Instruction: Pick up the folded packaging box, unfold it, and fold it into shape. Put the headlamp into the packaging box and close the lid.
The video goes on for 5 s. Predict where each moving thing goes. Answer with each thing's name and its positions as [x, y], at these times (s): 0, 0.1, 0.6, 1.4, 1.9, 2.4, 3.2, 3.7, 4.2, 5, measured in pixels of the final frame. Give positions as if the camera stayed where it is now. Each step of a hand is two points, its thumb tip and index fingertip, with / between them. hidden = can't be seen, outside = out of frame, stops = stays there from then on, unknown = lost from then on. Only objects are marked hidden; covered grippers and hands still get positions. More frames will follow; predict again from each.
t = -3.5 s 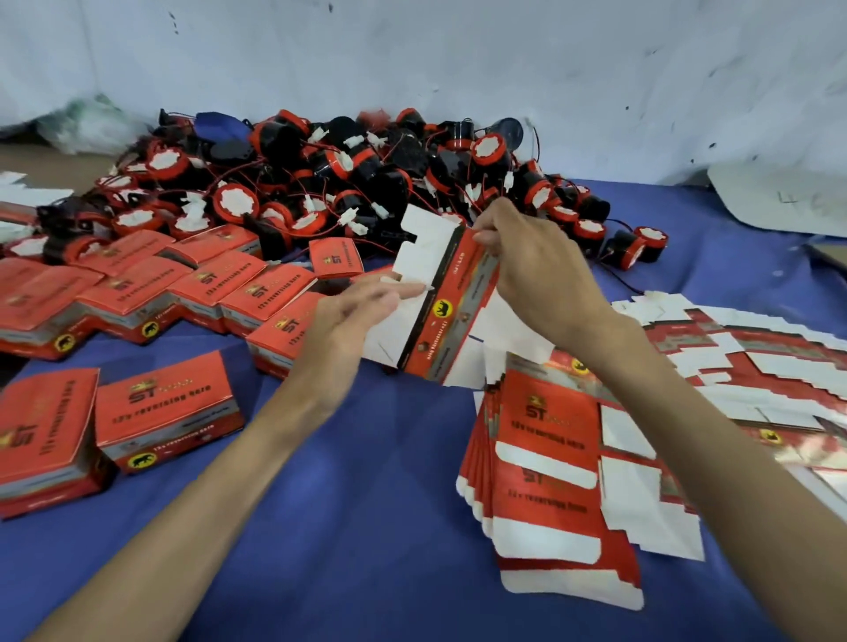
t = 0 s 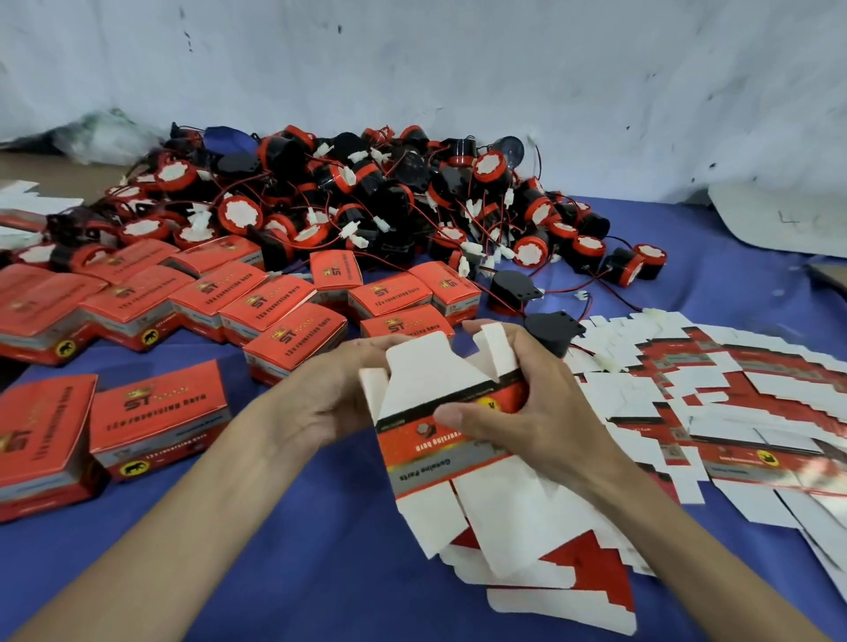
red packaging box: [453, 430] [465, 412] [471, 404] [462, 414] [477, 412] [472, 416] [472, 354] [478, 356] [456, 378] [450, 373]
black and red round headlamp: [553, 331] [553, 331] [553, 331] [553, 331] [553, 331] [553, 331] [553, 331] [553, 331] [553, 331] [589, 237]
left hand: [397, 360]/[427, 347] [402, 323]/[441, 321] [459, 343]/[425, 311] [428, 329]/[444, 345] [477, 379]/[473, 320] [475, 375]/[470, 372] [490, 382]/[477, 342] [493, 386]/[472, 311] [458, 365]/[416, 290] [418, 365]/[430, 332]
right hand: [429, 409]/[461, 338] [452, 384]/[473, 336] [486, 365]/[497, 335] [489, 355]/[470, 379] [506, 344]/[489, 317] [506, 349]/[477, 375] [507, 345]/[451, 329] [489, 356]/[472, 331] [507, 363]/[486, 353] [577, 242]/[603, 205]

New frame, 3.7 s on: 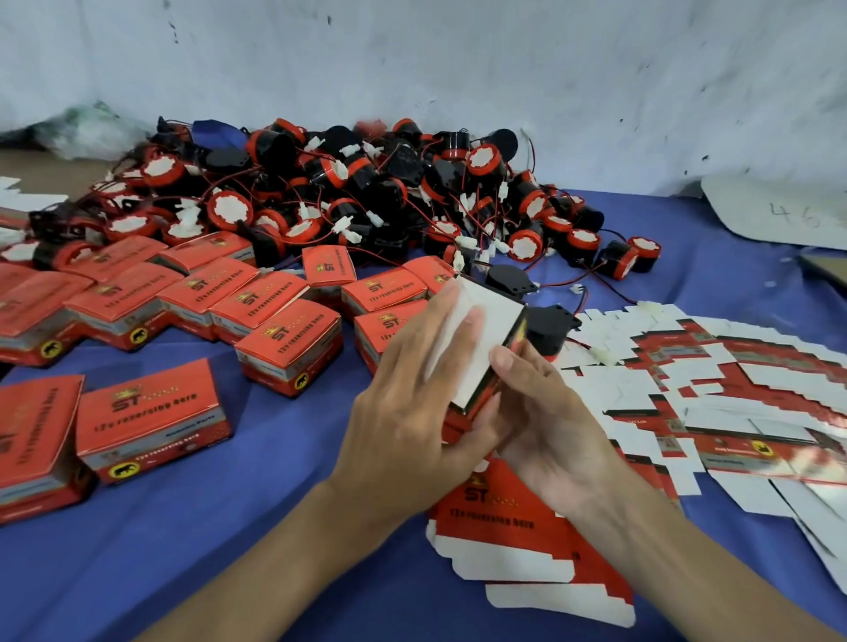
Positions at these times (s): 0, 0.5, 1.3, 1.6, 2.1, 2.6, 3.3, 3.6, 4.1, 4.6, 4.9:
red packaging box: [474, 351] [453, 373] [442, 368] [446, 390] [449, 385] [461, 381] [453, 372] [452, 374] [453, 371] [452, 376] [456, 382]
black and red round headlamp: [548, 328] [548, 328] [586, 227] [428, 344] [443, 360] [456, 374] hidden hidden hidden [453, 376] hidden
left hand: [489, 380]/[467, 305] [454, 360]/[410, 284] [413, 361]/[425, 327] [429, 355]/[430, 327] [454, 365]/[428, 361] [483, 366]/[429, 339] [490, 384]/[429, 345] [490, 391]/[432, 346] [489, 398]/[434, 346] [463, 344]/[422, 311] [455, 351]/[443, 316]
right hand: [485, 351]/[468, 325] [503, 357]/[482, 347] [573, 233]/[598, 196] [432, 327]/[423, 301] [434, 339]/[432, 347] [500, 353]/[491, 332] [425, 352]/[433, 332] [437, 377]/[429, 382] [433, 377]/[432, 394] [494, 320]/[488, 316] [491, 374]/[471, 369]

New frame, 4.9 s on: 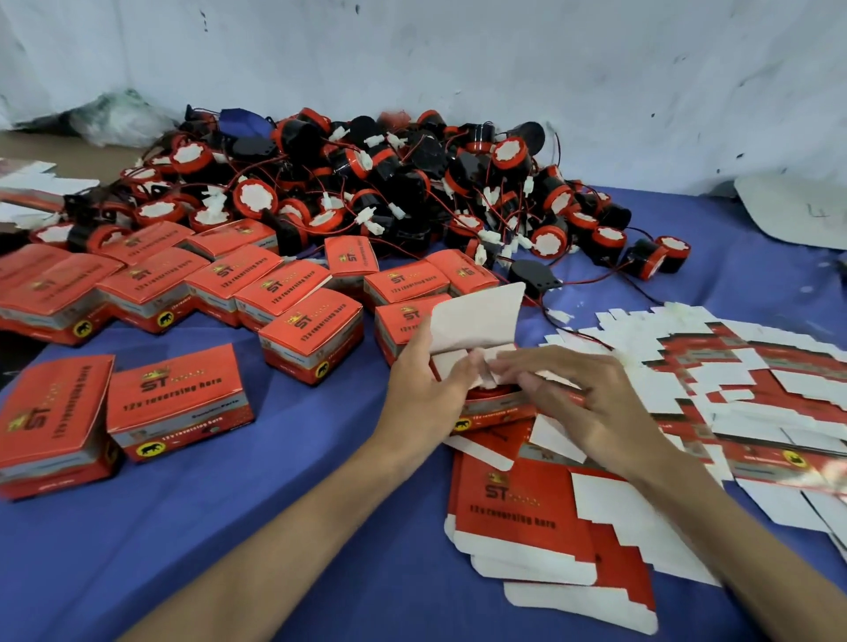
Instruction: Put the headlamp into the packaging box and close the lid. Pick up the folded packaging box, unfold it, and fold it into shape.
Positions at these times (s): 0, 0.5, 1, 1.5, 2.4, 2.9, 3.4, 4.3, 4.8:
red packaging box: [483, 377] [492, 390] [489, 391] [437, 340] [350, 395] stops
red packaging box: hidden hidden hidden [485, 407] [503, 352] [517, 353] [519, 364] [519, 401] [517, 414]
left hand: [478, 346]/[467, 311] [497, 380]/[502, 335] [495, 396]/[504, 360] [442, 359]/[440, 330] [496, 338]/[514, 328] [482, 339]/[513, 326] [519, 347]/[520, 345] [510, 340]/[487, 328] [523, 345]/[521, 375]
right hand: [515, 371]/[494, 365] [514, 371]/[506, 343] [518, 394]/[515, 358] [501, 433]/[505, 363] [554, 337]/[524, 358] [556, 349]/[522, 360] [640, 319]/[613, 305] [537, 357]/[548, 339] [549, 345]/[520, 361]

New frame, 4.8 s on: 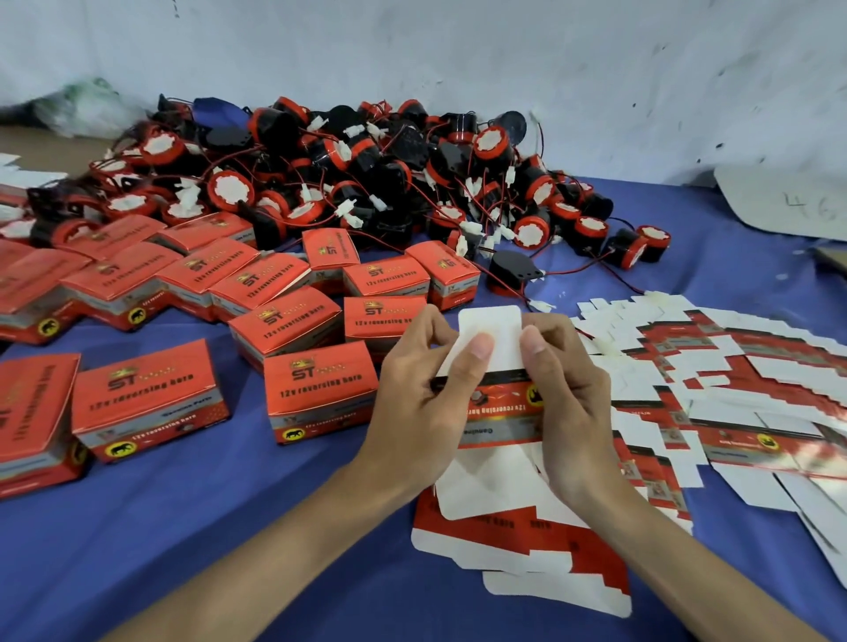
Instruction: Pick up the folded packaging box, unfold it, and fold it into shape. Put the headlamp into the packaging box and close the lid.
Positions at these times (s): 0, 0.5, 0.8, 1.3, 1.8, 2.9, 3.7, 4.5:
red packaging box: [492, 404] [490, 420] [494, 412] [490, 338] [499, 351] [457, 347] [457, 345] [452, 357]
black and red round headlamp: [512, 271] [512, 271] [512, 271] [512, 271] [512, 271] [505, 267] [478, 236] [436, 354]
left hand: [497, 334]/[496, 364] [475, 354]/[473, 390] [513, 380]/[498, 374] [512, 380]/[472, 285] [515, 382]/[500, 333] [424, 320]/[387, 260] [419, 341]/[436, 288] [447, 344]/[434, 298]
right hand: [523, 334]/[495, 350] [517, 349]/[488, 373] [552, 335]/[521, 380] [502, 340]/[470, 336] [512, 338]/[474, 325] [502, 249]/[498, 230] [498, 231]/[485, 174] [466, 352]/[464, 298]

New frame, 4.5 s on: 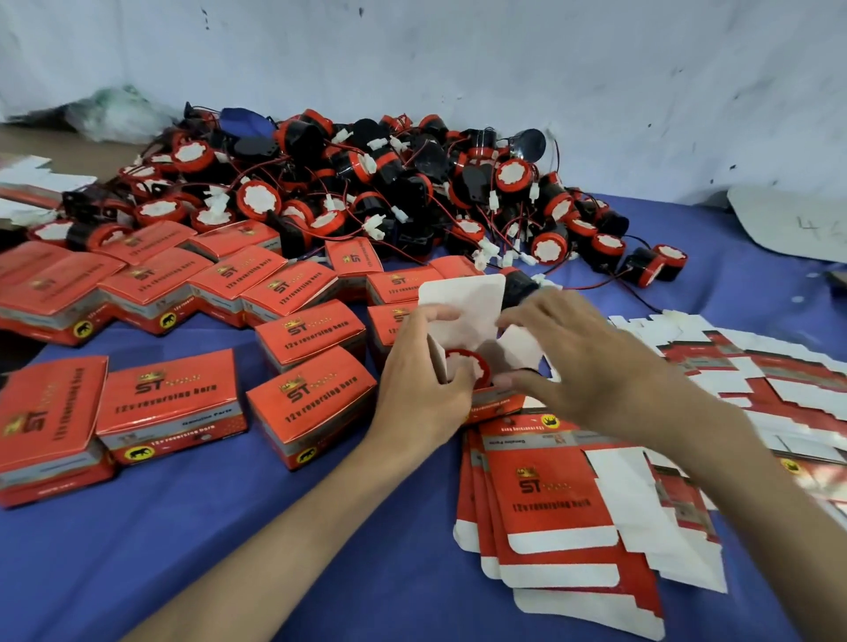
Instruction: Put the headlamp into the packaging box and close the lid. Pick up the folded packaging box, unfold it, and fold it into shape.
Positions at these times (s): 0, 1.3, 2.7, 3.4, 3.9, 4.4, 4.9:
red packaging box: [479, 371] [496, 379] [506, 369] [518, 375] [514, 381] [438, 350] [438, 350]
black and red round headlamp: [520, 287] [520, 287] [520, 287] [520, 287] [520, 287] [540, 281] [552, 293]
red packaging box: [545, 474] [545, 474] [545, 474] [545, 474] [545, 474] [540, 443] [547, 456]
left hand: [474, 358]/[464, 313] [515, 379]/[472, 297] [468, 349]/[474, 330] [502, 376]/[492, 340] [501, 378]/[489, 343] [542, 436]/[531, 390] [561, 495]/[527, 366]
right hand: [496, 367]/[493, 313] [447, 357]/[444, 358] [533, 306]/[508, 316] [513, 376]/[510, 338] [522, 368]/[497, 352] [510, 293]/[543, 277] [535, 401]/[554, 357]

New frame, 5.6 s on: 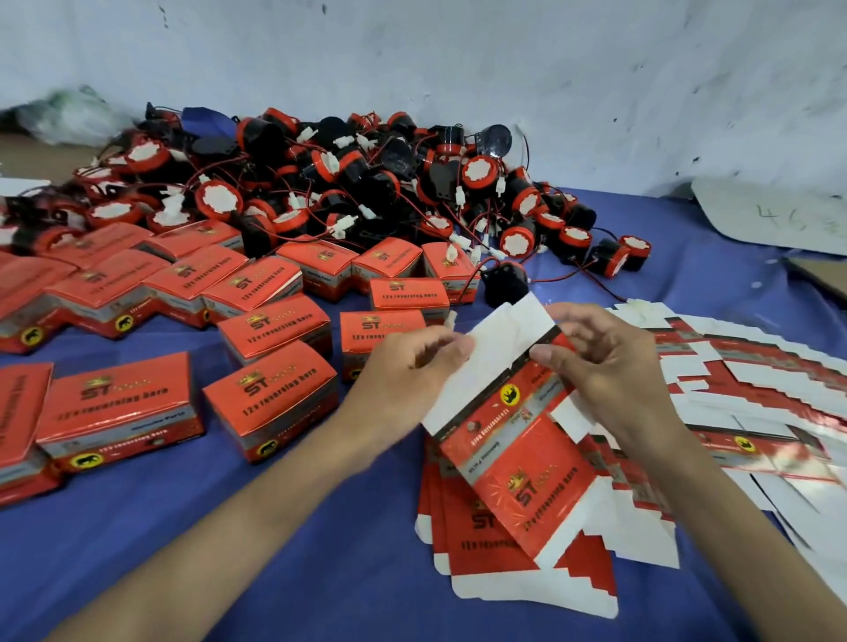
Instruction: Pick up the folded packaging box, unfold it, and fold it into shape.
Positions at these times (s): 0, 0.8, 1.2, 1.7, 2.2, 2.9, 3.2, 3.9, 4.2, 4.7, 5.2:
red packaging box: [510, 426] [526, 468] [511, 477] [509, 402] [490, 412] [490, 430] [491, 430] [487, 430] stops
left hand: [477, 340]/[478, 355] [483, 436]/[516, 399] [469, 441]/[499, 430] [492, 322]/[489, 300] [488, 341]/[468, 308] [454, 371]/[457, 315] [463, 367]/[499, 332] [470, 350]/[500, 330] [452, 349]/[485, 327] [470, 335]/[483, 343] [458, 379]/[470, 319]
right hand: [526, 349]/[537, 315] [528, 337]/[523, 355] [469, 396]/[450, 357] [511, 336]/[517, 330] [514, 348]/[529, 294] [525, 373]/[527, 323] [524, 380]/[507, 338] [505, 373]/[466, 378] [511, 369]/[472, 367] [517, 368]/[475, 358] [505, 378]/[484, 334]

